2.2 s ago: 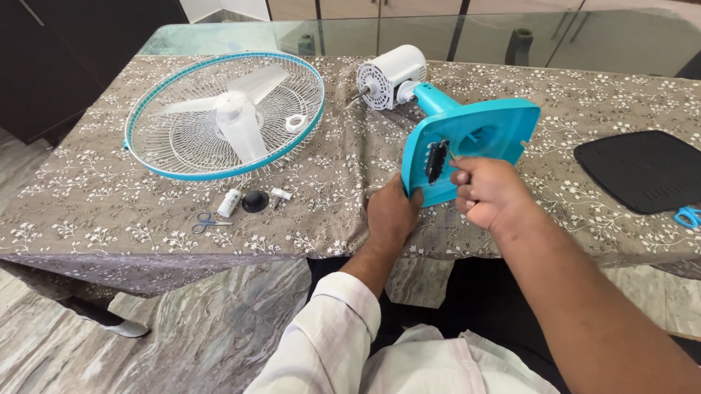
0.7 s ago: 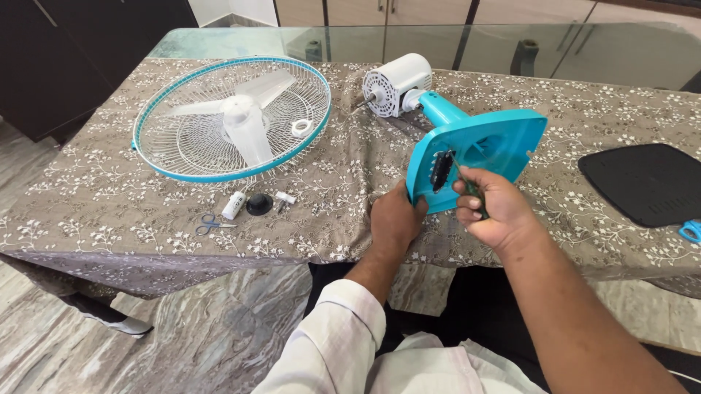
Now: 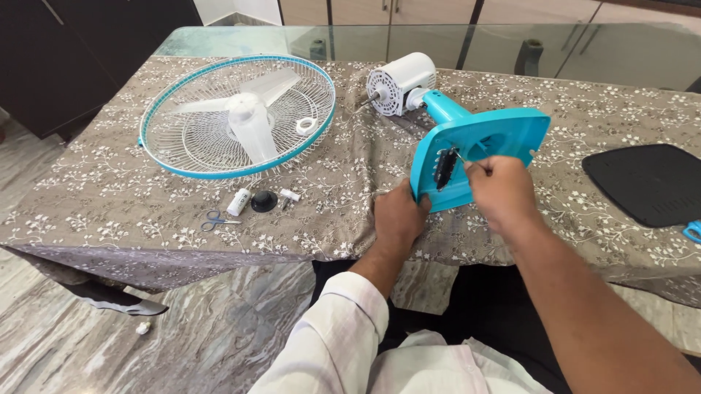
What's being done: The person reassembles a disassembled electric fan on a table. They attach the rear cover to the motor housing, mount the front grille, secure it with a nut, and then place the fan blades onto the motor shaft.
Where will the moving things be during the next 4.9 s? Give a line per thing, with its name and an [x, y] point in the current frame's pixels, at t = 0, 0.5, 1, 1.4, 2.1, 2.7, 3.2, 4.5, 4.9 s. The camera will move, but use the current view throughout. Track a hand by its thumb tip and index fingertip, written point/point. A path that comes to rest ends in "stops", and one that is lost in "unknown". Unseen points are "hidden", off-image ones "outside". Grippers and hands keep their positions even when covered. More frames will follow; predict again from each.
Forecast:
green screwdriver: [478, 169] [472, 187] [471, 174] [468, 185] [457, 232] [416, 223] [334, 202] [341, 208] [341, 208]
left hand: [426, 196]/[415, 191] [427, 196]/[415, 192] [426, 197]/[414, 194] [427, 198]/[415, 194] [425, 184]/[387, 159] [402, 232]/[397, 222] [329, 213]/[327, 185] [418, 191]/[401, 172] [419, 198]/[396, 172]
right hand: [468, 165]/[470, 181] [468, 175]/[467, 177] [465, 170]/[477, 177] [466, 166]/[459, 175] [468, 223]/[462, 221] [431, 236]/[431, 227] [430, 240]/[436, 234] [624, 216]/[645, 202] [625, 225]/[629, 230]

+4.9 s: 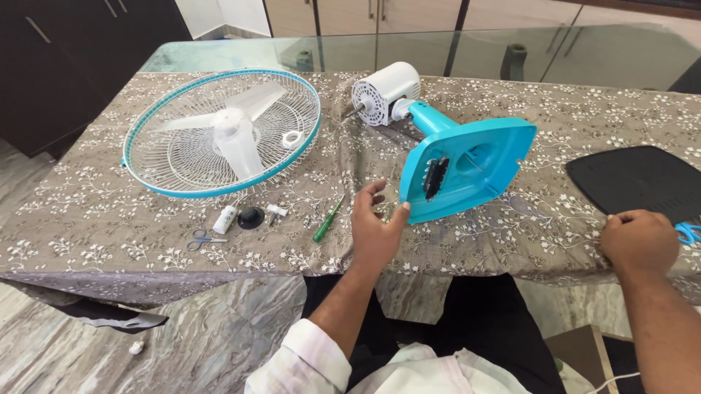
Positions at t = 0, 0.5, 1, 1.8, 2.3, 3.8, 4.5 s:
black base cover plate: [637, 183] [631, 184] [639, 170] [487, 215] [471, 190] [480, 169] [475, 201]
left hand: [407, 206]/[383, 181] [402, 213]/[386, 195] [397, 210]/[391, 203] [396, 221]/[399, 200] [405, 223]/[394, 198] [428, 215]/[399, 175] [434, 180]/[416, 167]
right hand: [616, 222]/[620, 227] [611, 220]/[630, 230] [646, 216]/[662, 224] [507, 237]/[504, 213] [490, 208]/[519, 181] [483, 198]/[520, 166] [516, 198]/[495, 203]

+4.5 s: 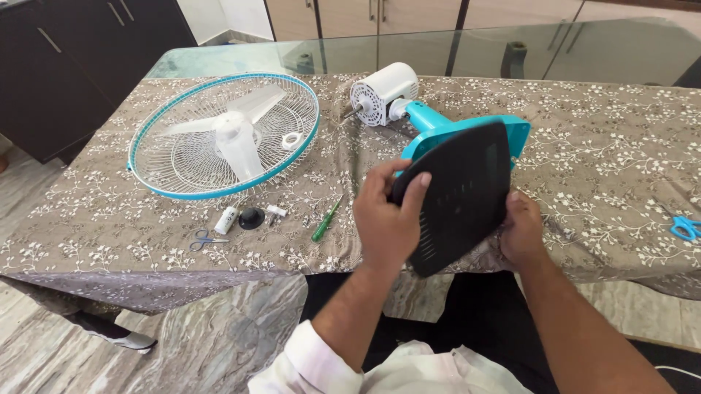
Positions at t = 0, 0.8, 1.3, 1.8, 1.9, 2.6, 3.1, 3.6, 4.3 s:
black base cover plate: [457, 197] [511, 175] [480, 176] [467, 171] [465, 169] [467, 170] [466, 172] [463, 189] [463, 188]
left hand: [426, 179]/[409, 166] [462, 221]/[467, 195] [431, 194]/[421, 166] [416, 187]/[402, 164] [413, 183]/[398, 166] [423, 176]/[406, 165] [412, 156]/[406, 142] [399, 180]/[398, 159] [427, 161]/[412, 153]
right hand: [512, 196]/[491, 201] [547, 184]/[538, 175] [504, 176]/[534, 150] [498, 165]/[534, 141] [496, 166]/[535, 139] [498, 163]/[527, 146] [498, 163]/[512, 152] [518, 161]/[511, 152] [526, 151]/[506, 151]

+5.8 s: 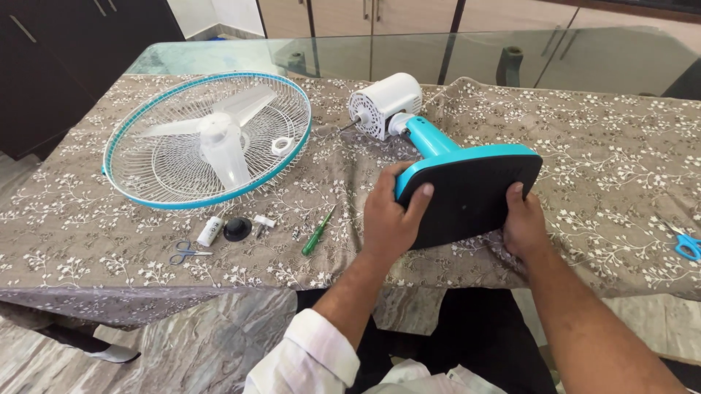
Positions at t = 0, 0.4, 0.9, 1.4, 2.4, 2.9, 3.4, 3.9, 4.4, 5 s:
turquoise fan stand with white motor: [440, 147] [444, 146] [444, 142] [443, 144] [445, 141] [443, 139] [441, 137] [442, 141] [441, 144] [478, 142]
black base cover plate: [468, 201] [470, 201] [468, 196] [464, 201] [462, 194] [469, 188] [465, 190] [465, 195] [462, 198] [524, 172]
left hand: [430, 190]/[411, 169] [426, 237]/[406, 208] [428, 235]/[403, 207] [433, 176]/[411, 147] [436, 211]/[402, 172] [435, 231]/[403, 197] [429, 226]/[399, 200] [418, 212]/[400, 200] [381, 205]/[388, 208] [423, 222]/[439, 219]
right hand: [518, 183]/[498, 187] [494, 214]/[491, 189] [490, 215]/[489, 185] [495, 155]/[512, 131] [456, 182]/[511, 143] [481, 207]/[495, 180] [488, 204]/[495, 185] [514, 193]/[505, 191] [487, 203]/[542, 179] [460, 209]/[516, 183]

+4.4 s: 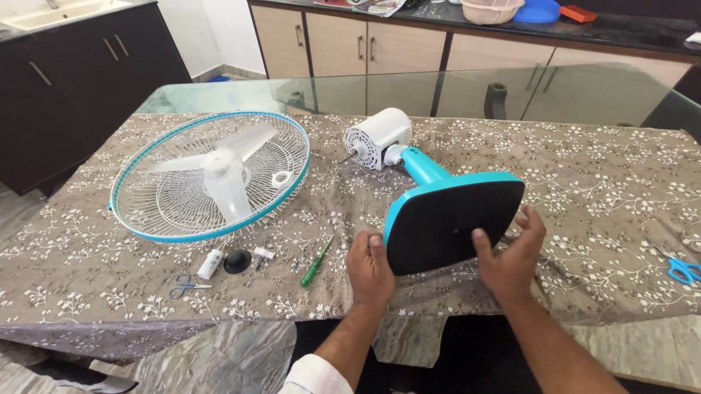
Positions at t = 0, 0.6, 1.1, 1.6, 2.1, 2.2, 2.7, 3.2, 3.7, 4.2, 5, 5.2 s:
turquoise fan stand with white motor: [432, 175] [466, 173] [479, 164] [479, 164] [479, 164] [479, 164] [478, 162] [493, 158] [513, 201] [505, 204] stops
black base cover plate: [455, 227] [511, 201] [548, 200] [548, 200] [548, 200] [548, 200] hidden hidden hidden hidden hidden hidden
left hand: [376, 236]/[384, 239] [417, 252]/[433, 248] [430, 259]/[429, 252] [408, 229]/[412, 234] [349, 170]/[354, 175] [343, 167]/[350, 173] [351, 159]/[361, 170] [358, 181]/[366, 186] [373, 241]/[387, 252] [383, 253]/[396, 260] [348, 253]/[348, 250] [296, 249]/[296, 246]
right hand: [478, 232]/[528, 208] [452, 238]/[503, 212] [441, 244]/[463, 225] [455, 205]/[477, 198] [473, 182]/[482, 179] [474, 181]/[480, 179] [500, 177]/[483, 175] [515, 165]/[509, 165] [536, 197]/[525, 206] [525, 200]/[508, 211] [395, 257]/[394, 253] [376, 278]/[378, 275]

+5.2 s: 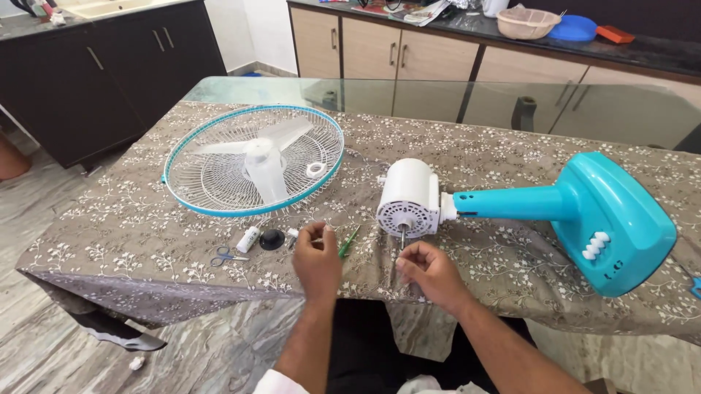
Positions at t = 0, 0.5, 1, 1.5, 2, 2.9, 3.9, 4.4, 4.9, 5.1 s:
turquoise fan stand with white motor: [524, 202] [524, 202] [524, 202] [524, 202] [524, 202] [532, 191] [532, 196] stops
left hand: [328, 230]/[327, 228] [298, 236]/[293, 234] [291, 208]/[286, 195] [289, 209]/[291, 202] [397, 243]/[402, 203] [420, 183]/[426, 176] [425, 166]/[394, 139] [443, 220]/[386, 171] [440, 225]/[389, 174] [439, 225]/[389, 175]
right hand: [398, 263]/[400, 261] [429, 247]/[427, 248] [430, 249]/[427, 248] [432, 250]/[429, 249] [485, 218]/[464, 226] [541, 197]/[543, 194] [569, 209]/[539, 207] [584, 212]/[542, 208] [577, 213]/[547, 207] [576, 213]/[548, 207]

